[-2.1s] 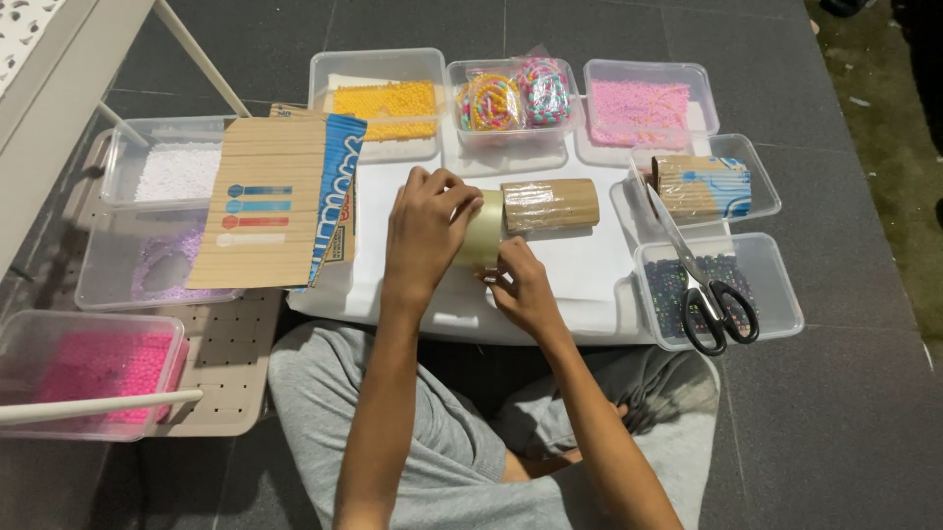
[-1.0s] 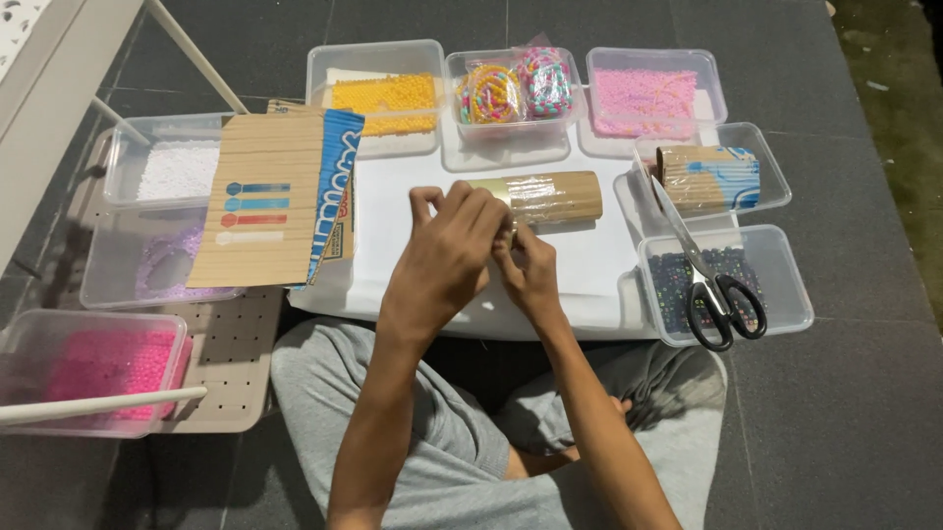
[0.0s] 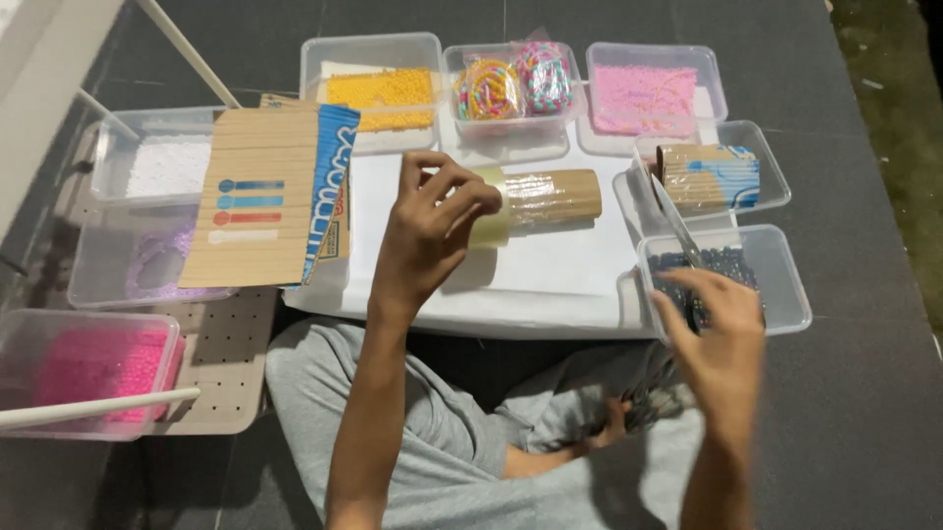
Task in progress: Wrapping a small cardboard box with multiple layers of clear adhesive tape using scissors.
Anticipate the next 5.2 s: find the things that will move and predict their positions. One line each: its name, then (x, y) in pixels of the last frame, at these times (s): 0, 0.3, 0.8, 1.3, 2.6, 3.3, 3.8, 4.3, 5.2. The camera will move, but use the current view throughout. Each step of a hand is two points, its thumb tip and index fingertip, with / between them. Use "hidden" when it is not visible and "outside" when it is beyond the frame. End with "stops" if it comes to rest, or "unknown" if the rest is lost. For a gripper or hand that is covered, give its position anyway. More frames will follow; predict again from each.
roll of clear tape: (483, 208) (488, 221) (484, 223) (480, 222) (480, 227) (470, 217) (446, 209) (428, 191) (428, 191)
black-handled scissors: (698, 271) (697, 280) (675, 277) (670, 273) (588, 232) (689, 259) (706, 273) stops
left hand: (490, 197)/(497, 208) (474, 230)/(493, 209) (479, 224)/(490, 212) (478, 219)/(486, 209) (489, 192)/(357, 113) (460, 211)/(381, 137) (403, 190)/(407, 94) (489, 162)/(476, 127) (543, 226)/(535, 202)
right hand: (654, 301)/(665, 282) (698, 322)/(717, 290) (641, 326)/(696, 281) (671, 338)/(717, 263) (606, 264)/(595, 224) (663, 293)/(696, 248) (705, 313)/(728, 260) (716, 325)/(735, 282) (539, 218)/(543, 208)

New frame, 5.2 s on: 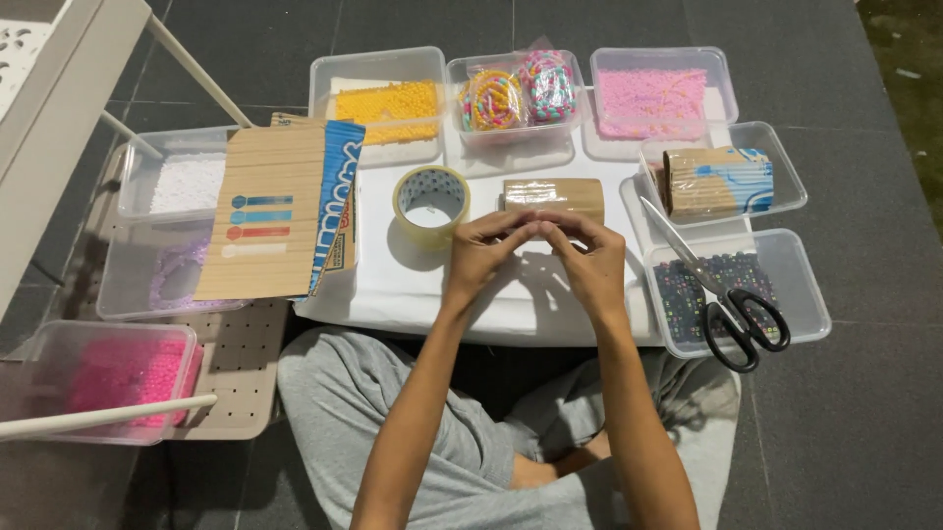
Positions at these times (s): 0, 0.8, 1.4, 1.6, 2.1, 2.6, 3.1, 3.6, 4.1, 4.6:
left hand: (544, 232)/(534, 208) (526, 219)/(512, 182) (529, 224)/(547, 190) (526, 221)/(541, 192) (525, 221)/(536, 194) (524, 217)/(532, 186) (526, 216)/(533, 187) (527, 218)/(533, 188) (523, 223)/(543, 175) (510, 204)/(512, 199)
right hand: (539, 224)/(543, 214) (551, 210)/(552, 196) (554, 231)/(542, 196) (572, 231)/(552, 211) (559, 213)/(582, 164) (555, 214)/(547, 185) (549, 212)/(548, 191) (551, 197)/(559, 193) (562, 214)/(552, 180) (541, 211)/(571, 180)

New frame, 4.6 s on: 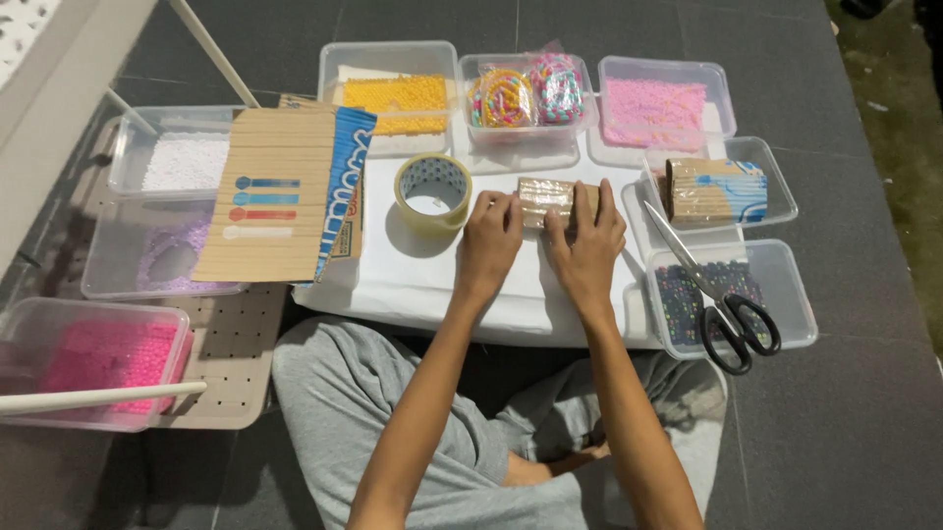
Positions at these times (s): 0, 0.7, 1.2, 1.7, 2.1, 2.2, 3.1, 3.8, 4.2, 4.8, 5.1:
roll of clear tape: (433, 193) (433, 193) (433, 193) (430, 202) (496, 207) (495, 213) (485, 220) (496, 214) (495, 217) (495, 217) (495, 207)
left hand: (518, 204)/(518, 200) (527, 208)/(514, 225) (535, 226)/(508, 208) (435, 241)/(437, 227) (489, 241)/(481, 231) (484, 236)/(473, 229) (494, 205)/(488, 177) (508, 216)/(506, 215) (493, 203)/(499, 206) (488, 212)/(497, 199) (490, 211)/(500, 195)
right hand: (547, 213)/(576, 184) (544, 219)/(554, 193) (538, 218)/(548, 194) (546, 225)/(557, 197) (496, 245)/(505, 219) (491, 251)/(498, 231) (492, 268)/(492, 254) (495, 253)/(498, 234) (492, 262)/(491, 246) (626, 315)/(628, 292) (714, 355)/(735, 322)

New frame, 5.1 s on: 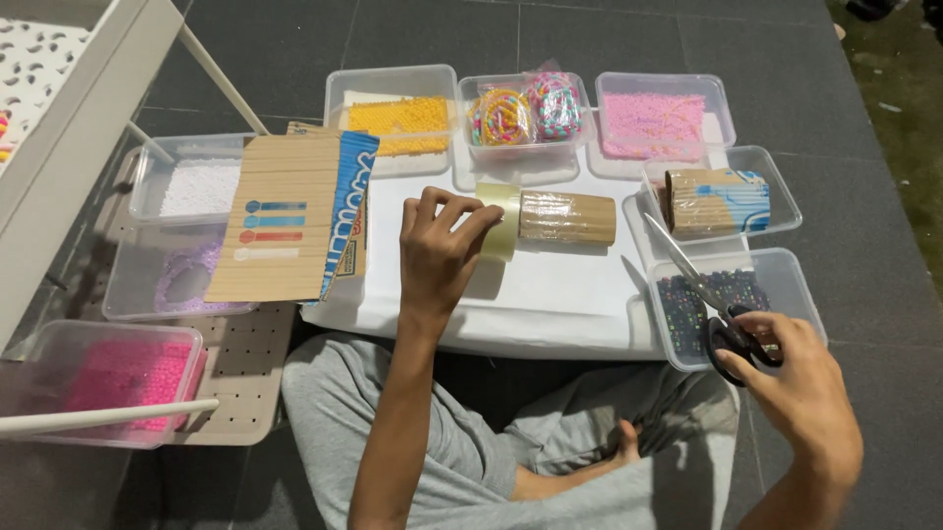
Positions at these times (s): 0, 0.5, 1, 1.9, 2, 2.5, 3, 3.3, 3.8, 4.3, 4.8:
roll of clear tape: (494, 221) (495, 227) (494, 221) (496, 234) (499, 234) (498, 227) (428, 205) (427, 218) stops
black-handled scissors: (719, 303) (709, 295) (647, 272) (594, 247) (589, 241) (580, 236) (667, 242) (695, 277) (695, 283) stops
left hand: (491, 225)/(499, 208) (491, 221)/(496, 210) (492, 220)/(494, 214) (496, 217)/(503, 220) (498, 218)/(507, 220) (499, 204)/(469, 150) (453, 237)/(461, 173) (444, 255)/(465, 178) (546, 249)/(545, 231) (541, 249)/(546, 224) (553, 259)/(531, 204)
right hand: (723, 363)/(743, 328) (704, 342)/(749, 265) (647, 318)/(669, 261) (619, 285)/(615, 224) (598, 279)/(602, 216) (607, 269)/(593, 226) (653, 281)/(687, 234) (698, 318)/(724, 271) (729, 304)/(734, 272) (531, 241)/(542, 237) (566, 220)/(569, 213)

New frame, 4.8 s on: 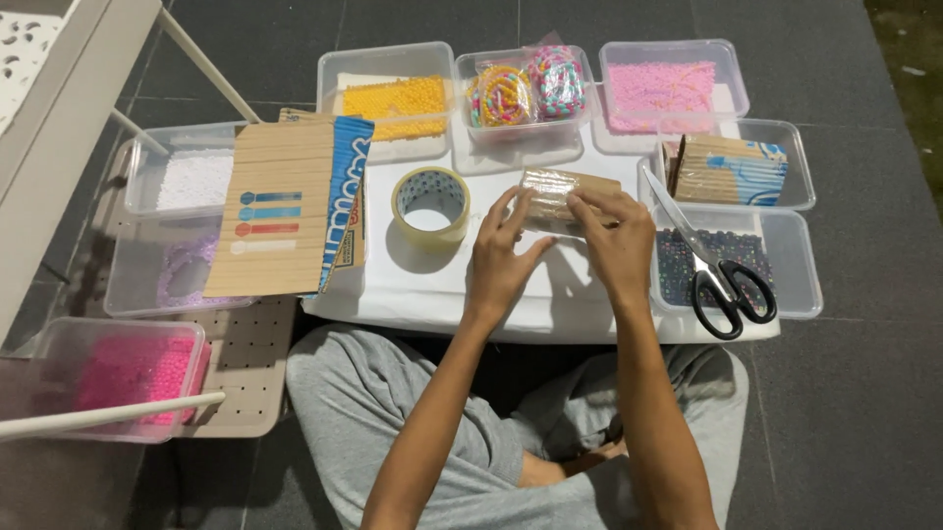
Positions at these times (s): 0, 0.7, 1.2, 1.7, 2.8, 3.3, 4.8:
roll of clear tape: (430, 208) (430, 208) (430, 208) (430, 208) (430, 208) (430, 208) (488, 224)
small plain taped cardboard box: (572, 202) (575, 195) (590, 179) (579, 186) (567, 207) (565, 201) (554, 209)
left hand: (557, 243)/(533, 186) (539, 231)/(533, 199) (560, 208)/(534, 210) (555, 217)/(539, 227) (545, 209)/(524, 237) (523, 205)/(520, 219) (490, 219)/(454, 184)
right hand: (569, 202)/(572, 195) (555, 219)/(563, 213) (561, 215)/(583, 194) (569, 206)/(585, 204) (554, 229)/(557, 216) (544, 243)/(542, 215) (489, 265)/(496, 250)

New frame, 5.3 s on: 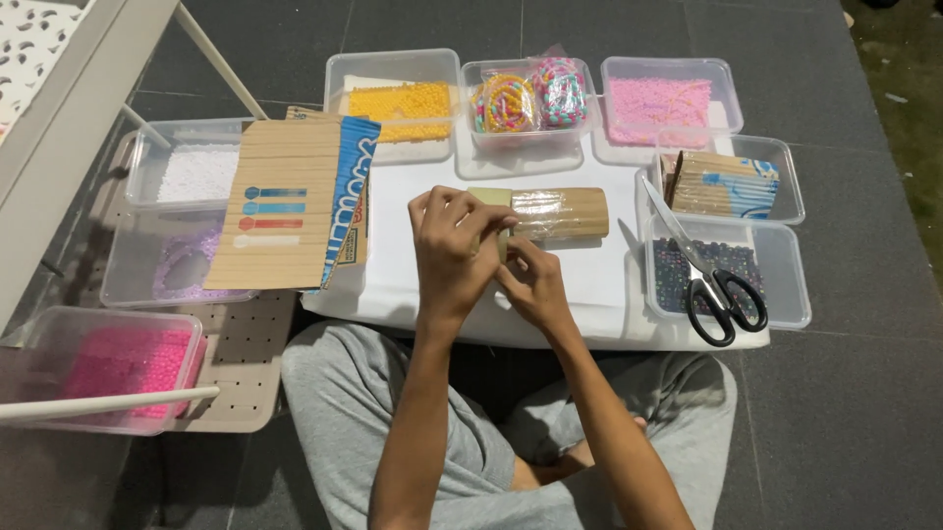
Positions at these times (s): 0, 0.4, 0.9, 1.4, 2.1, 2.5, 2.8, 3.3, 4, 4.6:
roll of clear tape: (485, 222) (486, 227) (482, 228) (483, 232) (485, 227) (484, 227) (489, 225) (418, 209) (427, 219) (427, 219)
black-handled scissors: (701, 271) (701, 271) (694, 266) (705, 269) (636, 261) (594, 246) (588, 242) (669, 245) (696, 264) (712, 267)
left hand: (520, 217)/(514, 216) (521, 220)/(520, 219) (524, 221)/(524, 212) (525, 225)/(524, 214) (522, 227)/(524, 216) (526, 223)/(525, 221) (516, 198)/(516, 196) (454, 244)/(437, 160) (547, 223)/(551, 204) (549, 227)/(564, 190)
right hand: (485, 264)/(492, 257) (483, 271)/(492, 254) (696, 319)/(709, 290) (713, 320)/(730, 261) (636, 342)/(641, 250) (621, 297)/(604, 235) (618, 269)/(604, 235) (655, 285)/(687, 230) (698, 304)/(719, 264) (583, 211)/(598, 194)

